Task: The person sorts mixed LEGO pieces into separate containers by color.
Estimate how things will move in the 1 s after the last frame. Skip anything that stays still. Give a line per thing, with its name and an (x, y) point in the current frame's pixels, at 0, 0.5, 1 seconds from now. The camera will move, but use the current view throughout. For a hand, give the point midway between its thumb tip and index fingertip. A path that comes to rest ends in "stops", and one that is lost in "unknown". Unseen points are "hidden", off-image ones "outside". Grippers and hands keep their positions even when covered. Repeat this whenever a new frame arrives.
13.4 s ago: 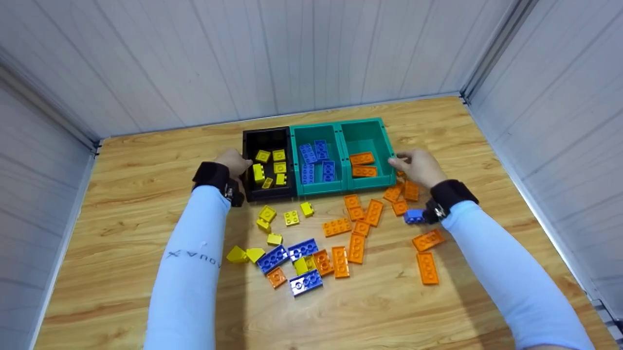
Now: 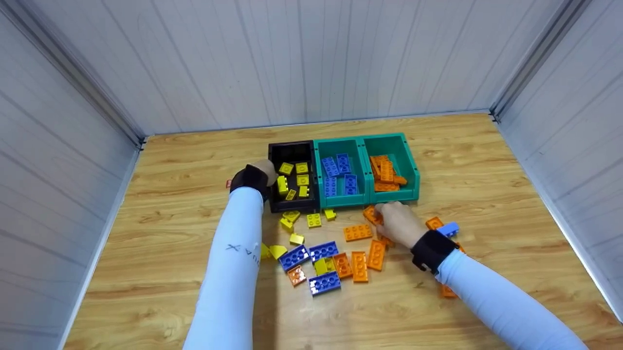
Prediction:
small orange LEGO brick: (379, 219) (388, 199) (389, 168)
right hand: (373, 220) (380, 200) (381, 168)

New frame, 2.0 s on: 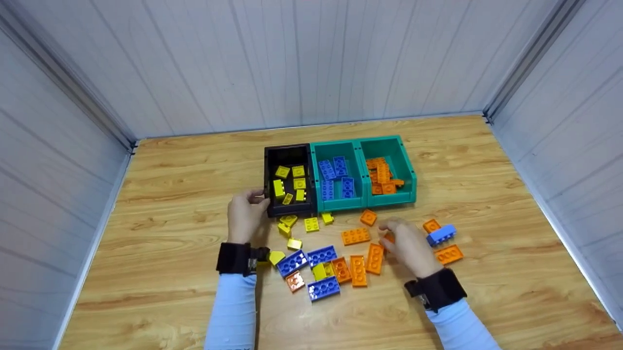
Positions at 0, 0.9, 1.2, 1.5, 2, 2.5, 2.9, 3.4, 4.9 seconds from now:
small orange LEGO brick: (387, 236) (397, 206) (390, 184) (385, 177) hidden hidden hidden hidden hidden
right hand: (376, 233) (389, 202) (381, 180) (377, 173) (384, 200) (371, 220) (364, 220) (371, 224) (390, 208)

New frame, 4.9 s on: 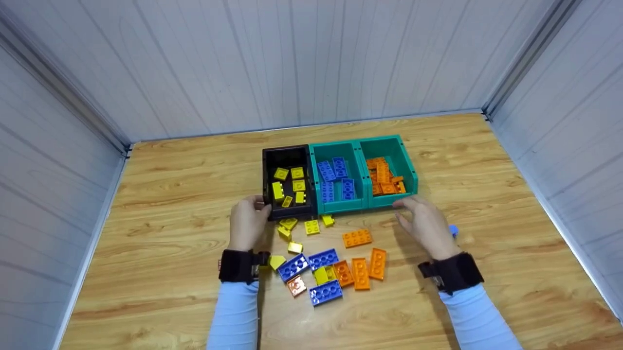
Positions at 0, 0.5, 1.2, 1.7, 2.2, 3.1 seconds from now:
long orange LEGO brick: (378, 263) (377, 264) (375, 266) (381, 260) (392, 194) (380, 171)
right hand: (392, 210) (367, 255) (365, 267) (370, 258) (382, 195) (392, 148)

